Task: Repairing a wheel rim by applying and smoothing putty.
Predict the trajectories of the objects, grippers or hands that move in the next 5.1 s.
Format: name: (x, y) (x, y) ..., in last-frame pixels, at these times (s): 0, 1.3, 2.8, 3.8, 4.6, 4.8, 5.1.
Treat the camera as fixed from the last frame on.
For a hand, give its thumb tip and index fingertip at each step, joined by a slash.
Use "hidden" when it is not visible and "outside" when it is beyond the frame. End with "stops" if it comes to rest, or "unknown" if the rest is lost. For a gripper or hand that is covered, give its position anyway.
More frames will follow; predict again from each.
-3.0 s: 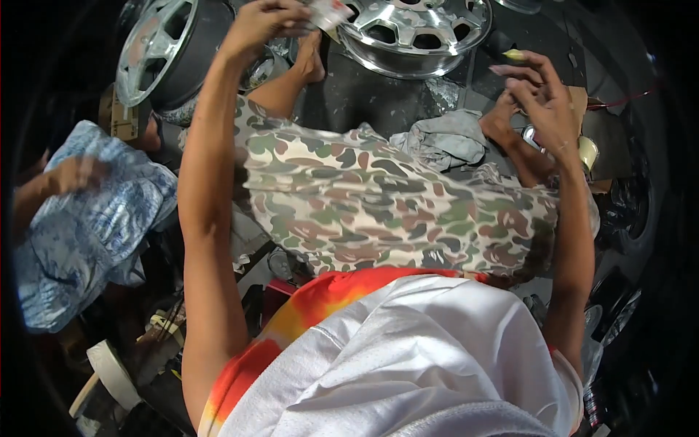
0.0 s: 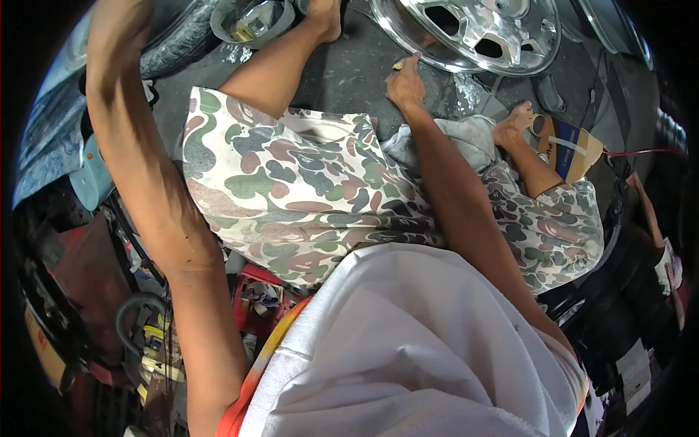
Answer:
right hand: (388, 76)/(402, 61) (387, 65)/(383, 50) (409, 94)/(412, 76) (485, 11)/outside (463, 48)/(467, 38) (455, 43)/(460, 32) (447, 54)/(452, 37)

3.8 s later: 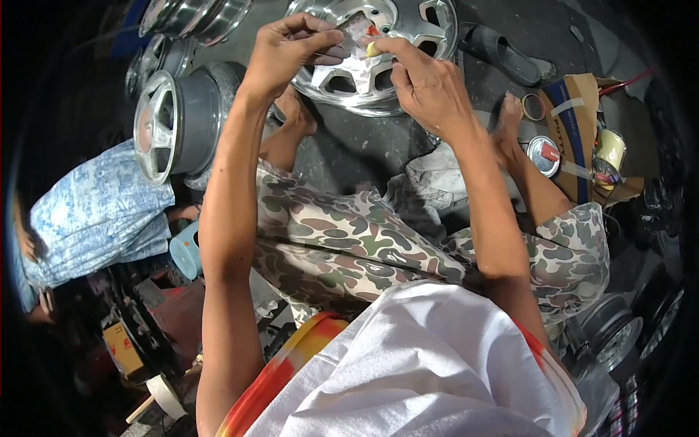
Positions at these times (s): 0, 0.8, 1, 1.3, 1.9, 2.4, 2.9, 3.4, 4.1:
metal putty scraper with red smear: (356, 33) (316, 30) (314, 29) (317, 30) (319, 36) (318, 35) (319, 37) (327, 47) hidden
left hand: (337, 36)/(336, 33) (277, 37)/(273, 33) (273, 37)/(271, 35) (277, 38)/(274, 35) (280, 39)/(276, 37) (277, 41)/(275, 37) (278, 42)/(276, 37) (294, 51)/(294, 45) (424, 154)/(420, 141)
right hand: (395, 67)/(378, 43) (461, 91)/(461, 81) (454, 89)/(455, 78) (451, 101)/(450, 85) (450, 106)/(447, 88) (446, 117)/(444, 95) (452, 109)/(445, 92) (451, 106)/(443, 84) (549, 96)/(539, 62)

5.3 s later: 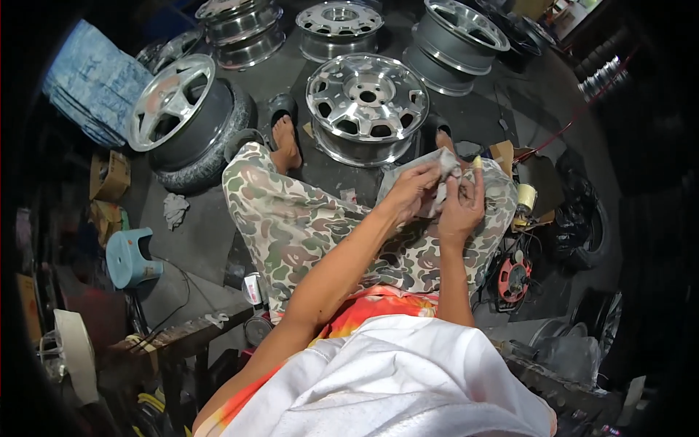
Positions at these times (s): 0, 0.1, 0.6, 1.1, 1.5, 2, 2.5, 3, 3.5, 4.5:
gray rag: (433, 178) (432, 182) (433, 173) (453, 178) (426, 183) (400, 188) stops
left hand: (436, 171)/(444, 169) (438, 170)/(444, 162) (431, 149)/(443, 153) (459, 162)/(464, 165) (439, 216)/(448, 205) (463, 121)/(473, 104) (442, 126)/(452, 112) (442, 127)/(447, 116) stops
right hand: (451, 179)/(474, 165) (450, 181)/(470, 161) (442, 177)/(475, 148) (470, 184)/(502, 156) (503, 175)/(509, 149) (476, 119)/(467, 117) (456, 122)/(448, 124) (463, 128)/(449, 123) (463, 128)/(448, 123) (454, 130)/(446, 125)

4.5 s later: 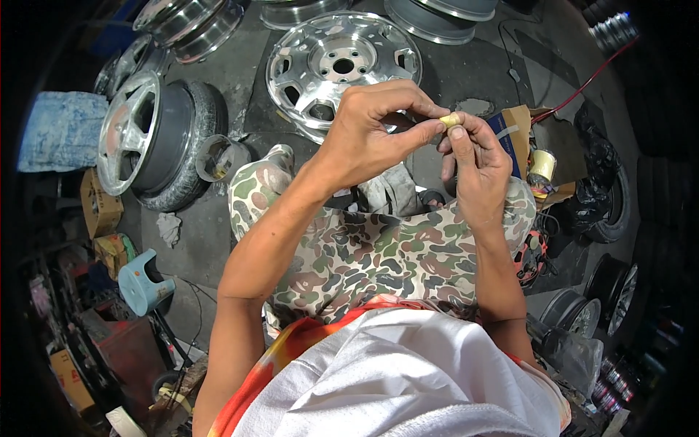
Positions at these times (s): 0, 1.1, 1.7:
left hand: (436, 128)/(439, 116) (436, 117)/(444, 107) (394, 156)/(398, 146)
right hand: (454, 129)/(443, 118) (464, 125)/(446, 112) (426, 181)/(412, 177)

